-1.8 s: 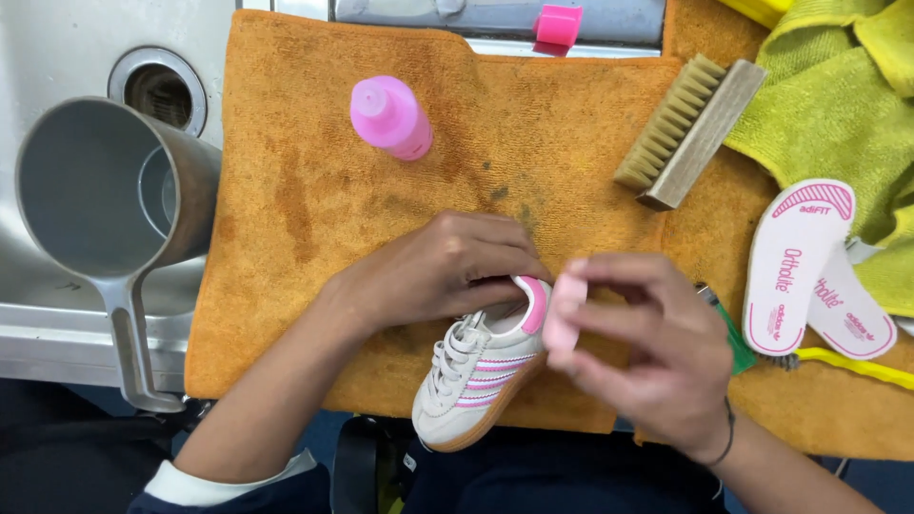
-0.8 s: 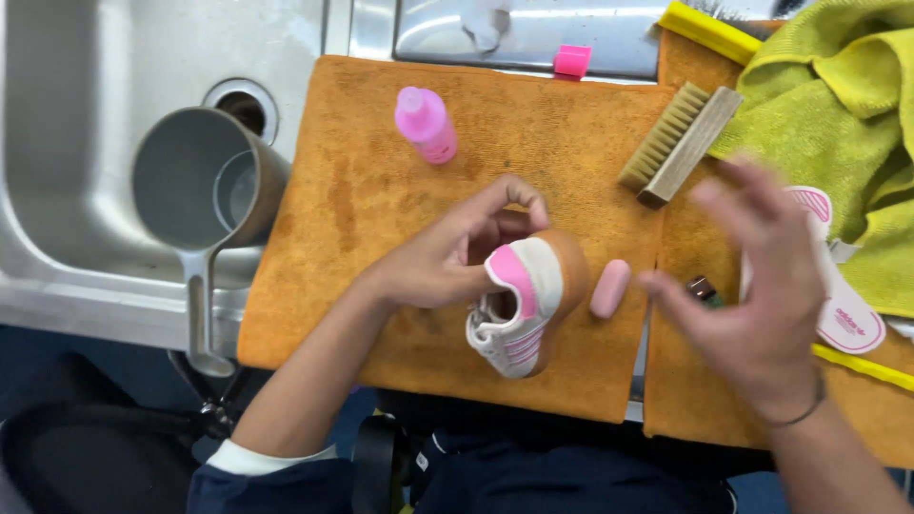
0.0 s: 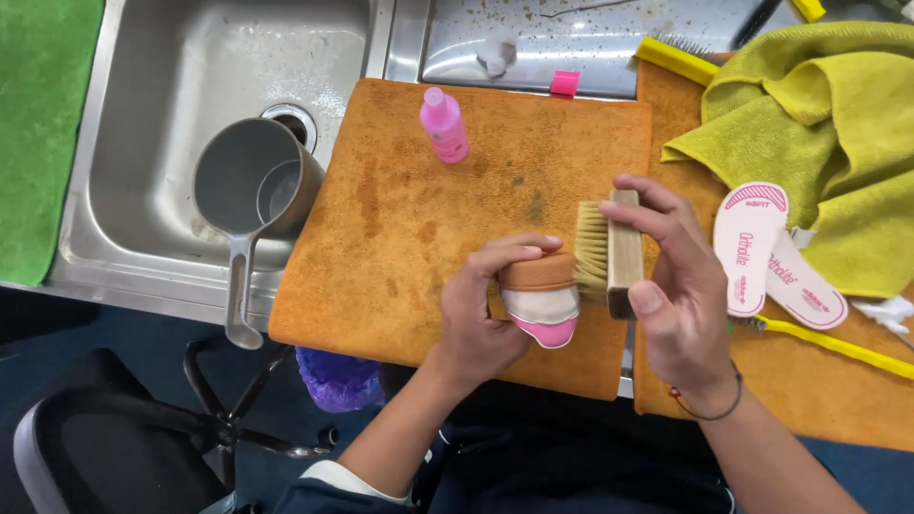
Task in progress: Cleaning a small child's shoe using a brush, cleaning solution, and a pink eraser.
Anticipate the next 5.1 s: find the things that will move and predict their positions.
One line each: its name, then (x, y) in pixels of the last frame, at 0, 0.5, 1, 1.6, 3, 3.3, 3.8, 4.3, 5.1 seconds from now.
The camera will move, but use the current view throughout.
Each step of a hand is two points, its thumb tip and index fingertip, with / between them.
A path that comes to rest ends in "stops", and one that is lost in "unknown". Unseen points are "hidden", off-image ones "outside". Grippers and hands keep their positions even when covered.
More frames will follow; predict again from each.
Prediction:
small white and pink child's sneaker: (540, 297) (548, 280) (547, 276) (522, 294) (541, 223) (555, 228) (487, 313) (444, 345) (435, 338)
pink oblong eraser: (587, 261) (587, 261) (587, 261) (587, 261) (587, 261) (587, 261) (587, 261) (527, 330) (470, 359)
wooden scrub brush: (611, 253) (627, 263) (607, 291) (587, 244) (551, 341) (663, 140) (630, 163) stops
left hand: (564, 296)/(532, 255) (573, 286)/(536, 251) (575, 285)/(539, 248) (557, 284)/(504, 262) (482, 224)/(530, 184) (508, 226)/(545, 194) (450, 271)/(476, 290) (400, 339)/(431, 322) (408, 341)/(432, 320)
right hand: (638, 285)/(607, 212) (585, 292)/(614, 213) (550, 328)/(582, 245) (547, 262)/(553, 203) (513, 397)/(507, 347) (586, 194)/(617, 107) (565, 287)/(562, 248) (522, 345)/(520, 322) (462, 384)/(452, 360)

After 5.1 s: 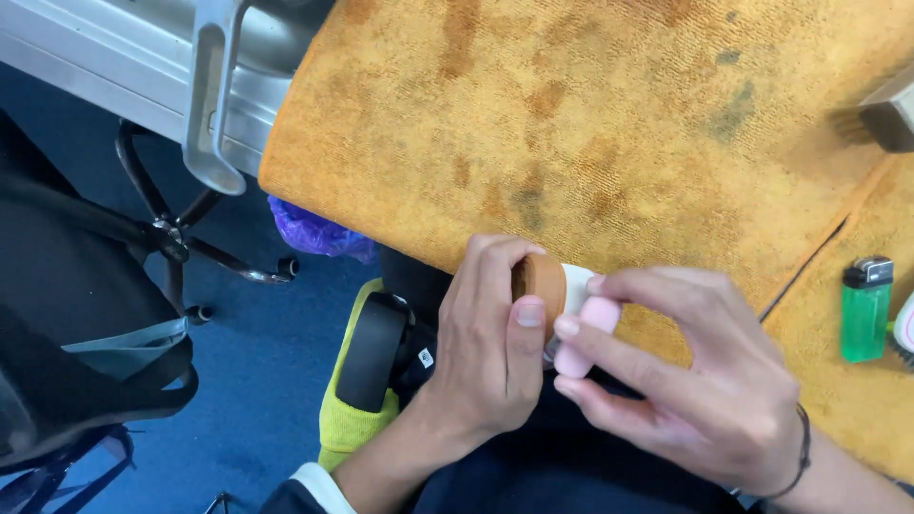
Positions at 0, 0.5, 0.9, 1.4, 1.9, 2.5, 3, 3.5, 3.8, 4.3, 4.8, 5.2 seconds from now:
small white and pink child's sneaker: (554, 297) (562, 305) (568, 314) (581, 316) (565, 312) (575, 315) (579, 322) (586, 302) (577, 297) (575, 299) (575, 298) (583, 302)
pink oblong eraser: (587, 336) (605, 327) (635, 269) (650, 260) (601, 332) (626, 283) (636, 281) (589, 344) (600, 330) (602, 334) (609, 328) (622, 320)
left hand: (527, 303)/(538, 257) (533, 305)/(542, 262) (536, 311)/(543, 265) (540, 315)/(548, 268) (539, 312)/(548, 269) (549, 310)/(550, 268) (549, 314)/(550, 270) (547, 303)/(552, 264) (547, 293)/(548, 265) (544, 296)/(550, 276) (544, 297)/(548, 273) (554, 301)/(553, 274)
right hand: (565, 366)/(565, 332) (586, 360)/(591, 325) (606, 294)/(620, 260) (641, 282)/(647, 244) (593, 378)/(599, 332) (606, 314)/(626, 276) (606, 304)/(628, 270) (577, 384)/(574, 371) (589, 355)/(598, 343) (580, 372)/(644, 352) (593, 359)/(673, 362) (597, 350)/(695, 352)

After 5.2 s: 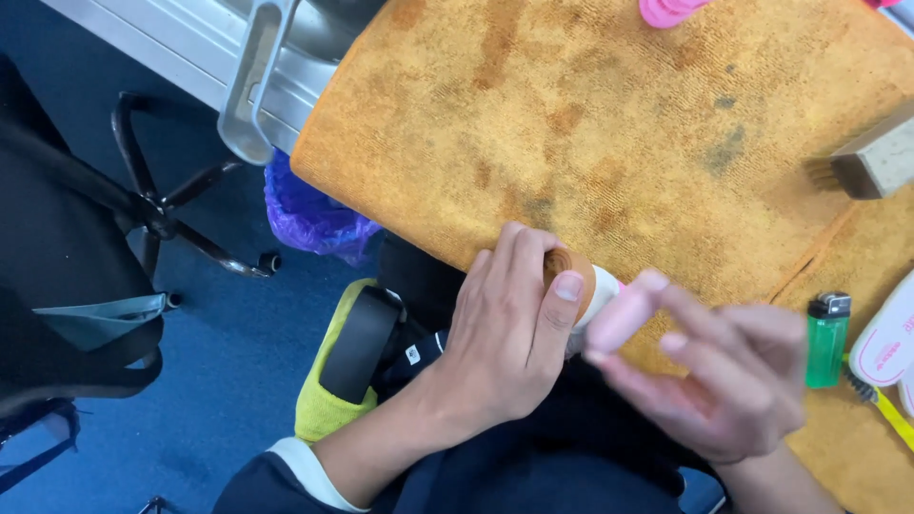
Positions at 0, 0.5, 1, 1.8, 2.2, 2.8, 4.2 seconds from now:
small white and pink child's sneaker: (591, 290) (600, 289) (604, 302) (596, 297) (602, 315) (603, 313) (621, 303)
pink oblong eraser: (621, 316) (581, 350) (652, 324) (612, 328) (631, 287) (631, 315) (591, 358)
left hand: (569, 282)/(562, 266) (574, 285)/(565, 261) (584, 281)/(570, 259) (587, 296)/(578, 268) (591, 303)/(582, 270) (596, 309)/(584, 272) (602, 300)/(584, 267)
right hand: (593, 344)/(686, 347) (568, 383)/(613, 380) (625, 351)/(705, 341) (590, 357)/(621, 330) (613, 312)/(639, 281) (611, 344)/(639, 318) (575, 383)/(597, 370)

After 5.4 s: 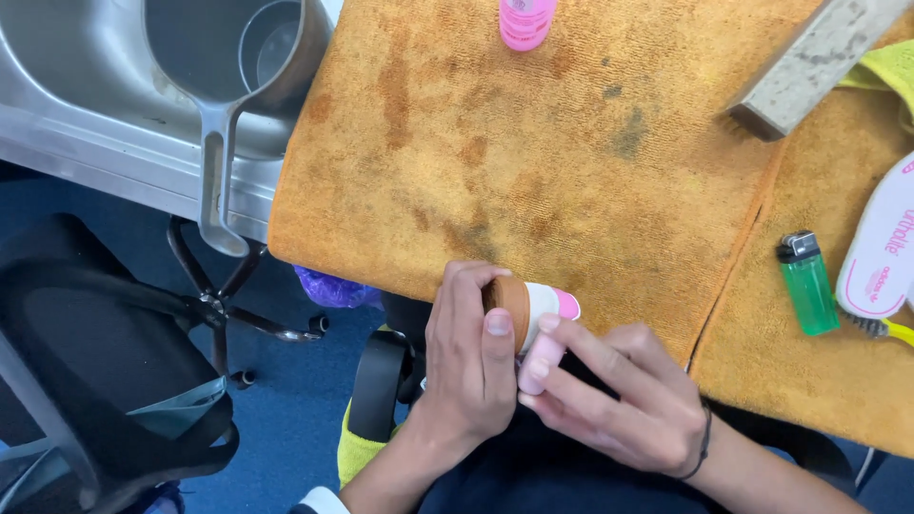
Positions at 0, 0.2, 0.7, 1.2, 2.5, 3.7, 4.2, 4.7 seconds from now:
small white and pink child's sneaker: (531, 308) (528, 324) (520, 311) (535, 308) (532, 319) (538, 340) (540, 334) (518, 419)
pink oblong eraser: (541, 358) (566, 289) (543, 339) (537, 359) (556, 351) (573, 300) (570, 385) (641, 267)
left hand: (495, 316)/(503, 281) (495, 317)/(505, 284) (497, 313)/(507, 279) (497, 316)/(507, 283) (502, 319)/(511, 287) (505, 331)/(511, 292) (498, 328)/(510, 293) (439, 452)/(490, 345)
right hand: (537, 387)/(542, 367) (558, 318)/(569, 279) (537, 373)/(544, 343) (536, 388)/(531, 376) (546, 381)/(556, 365) (568, 321)/(572, 289) (573, 392)/(574, 376) (767, 132)/(862, 20)

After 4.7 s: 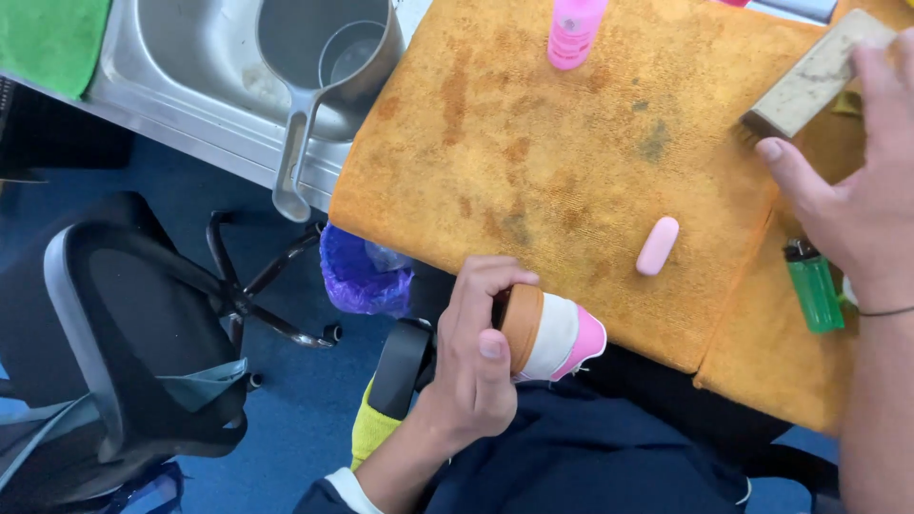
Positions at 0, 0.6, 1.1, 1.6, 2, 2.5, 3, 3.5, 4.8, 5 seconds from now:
small white and pink child's sneaker: (551, 333) (558, 331) (608, 344) (619, 334) (629, 328) (647, 345) (645, 353) (628, 270) (611, 256) (609, 256)
wooden scrub brush: (814, 79) (618, 418) (714, 312) (695, 343) (742, 301) (740, 314) (852, 262) (801, 204) (749, 155) (749, 155)
left hand: (487, 336)/(527, 284) (549, 345)/(560, 289) (585, 343)/(584, 293) (614, 321)/(608, 292) (622, 311)/(611, 283) (626, 326)/(632, 292) (571, 358)/(627, 270) (576, 287)/(604, 206) (547, 288)/(583, 209) (548, 291)/(584, 211)
right hand: (772, 145)/(849, 54) (618, 496)/(628, 342) (675, 392)/(683, 257) (636, 457)/(658, 333) (653, 403)/(708, 301) (672, 444)/(705, 315) (848, 327)/(840, 196) (728, 280)/(774, 153) (654, 265)/(662, 233) (660, 273)/(674, 233)

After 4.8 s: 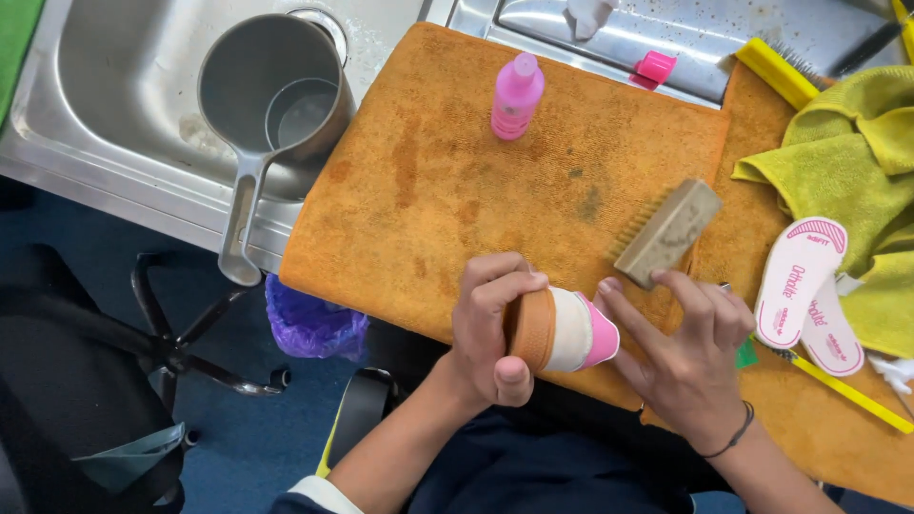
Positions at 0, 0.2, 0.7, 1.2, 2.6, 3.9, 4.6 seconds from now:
pink oblong eraser: (601, 303) (601, 303) (610, 294) (596, 288) (588, 369) (608, 327) (601, 354)
left hand: (508, 367)/(534, 280) (509, 371)/(535, 283) (510, 369)/(540, 281) (511, 354)/(559, 303) (516, 345)/(567, 296) (532, 350)/(576, 298) (529, 353)/(573, 300)
right hand: (599, 315)/(604, 287) (604, 321)/(614, 286) (618, 332)/(623, 275) (609, 307)/(614, 262) (592, 390)/(594, 340) (603, 355)/(609, 297) (594, 389)/(607, 330)

